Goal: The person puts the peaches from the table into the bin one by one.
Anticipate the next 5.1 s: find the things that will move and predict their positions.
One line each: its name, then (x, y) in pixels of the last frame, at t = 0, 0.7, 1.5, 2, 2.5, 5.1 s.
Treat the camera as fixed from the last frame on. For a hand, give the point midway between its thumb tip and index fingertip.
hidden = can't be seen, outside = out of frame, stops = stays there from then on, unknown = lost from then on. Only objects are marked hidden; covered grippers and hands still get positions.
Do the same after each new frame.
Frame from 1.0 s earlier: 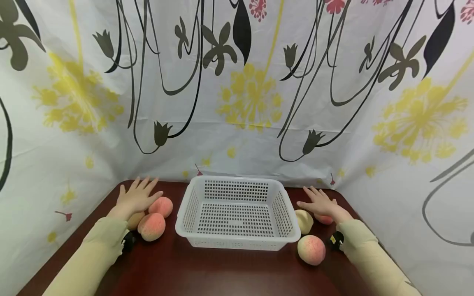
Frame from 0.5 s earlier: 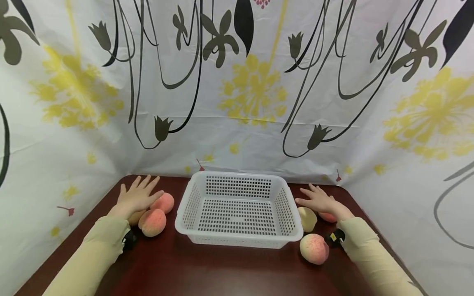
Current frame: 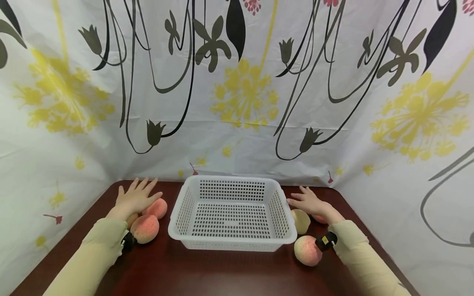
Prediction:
round pink peach: (156, 209) (156, 209) (156, 209) (156, 209) (156, 209) (150, 185)
left hand: (163, 187) (157, 183) (159, 180) (166, 184) (171, 197) (161, 185)
right hand: (294, 198) (303, 193) (290, 204) (286, 205) stops

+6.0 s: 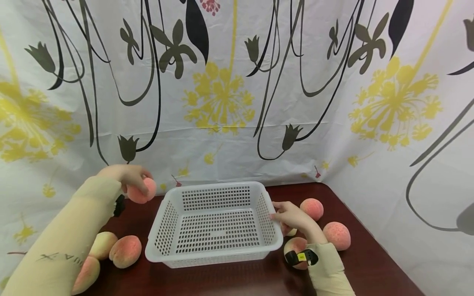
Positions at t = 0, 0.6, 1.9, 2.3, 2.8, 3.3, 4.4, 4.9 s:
round pink peach: (141, 190) (159, 188) (208, 200) (221, 205) (237, 208) (243, 208) (248, 209) (247, 209)
left hand: (155, 189) (173, 186) (220, 201) (233, 206) (248, 209) (253, 210) (257, 209) (258, 205)

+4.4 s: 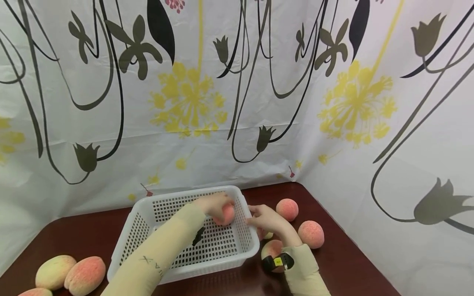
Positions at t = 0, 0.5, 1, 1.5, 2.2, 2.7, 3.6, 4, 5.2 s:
pink and yellow peach: (85, 275) (85, 275) (85, 275) (85, 275) (85, 275) (86, 270) (93, 267) (92, 267) (66, 243)
left hand: (233, 213) (234, 209) (210, 187) (112, 200) (92, 264) (95, 266) (102, 269) (101, 270) (82, 242)

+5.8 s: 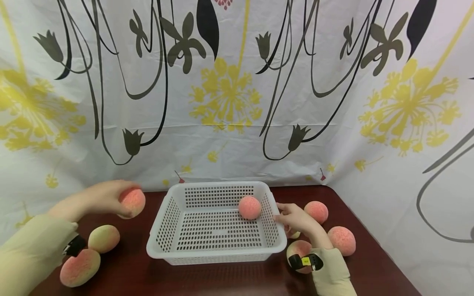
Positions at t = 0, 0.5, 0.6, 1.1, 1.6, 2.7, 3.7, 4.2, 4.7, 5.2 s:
pink and yellow peach: (130, 202) (161, 190) (170, 188) (189, 188) (198, 190) (226, 201) (229, 207) stops
left hand: (142, 201) (173, 191) (180, 189) (198, 186) (207, 189) (233, 200) (236, 207) stops

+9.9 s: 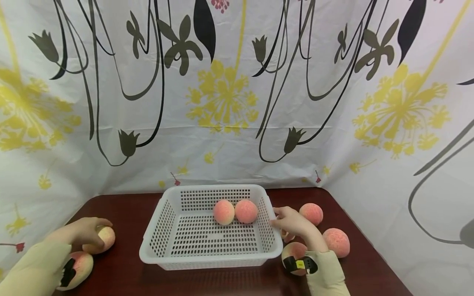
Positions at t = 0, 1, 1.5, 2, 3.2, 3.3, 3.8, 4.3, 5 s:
pale yellow peach with pink blush: (100, 239) (101, 237) (101, 235) (103, 216) (135, 193) (140, 191) (168, 187) (189, 196) (199, 207)

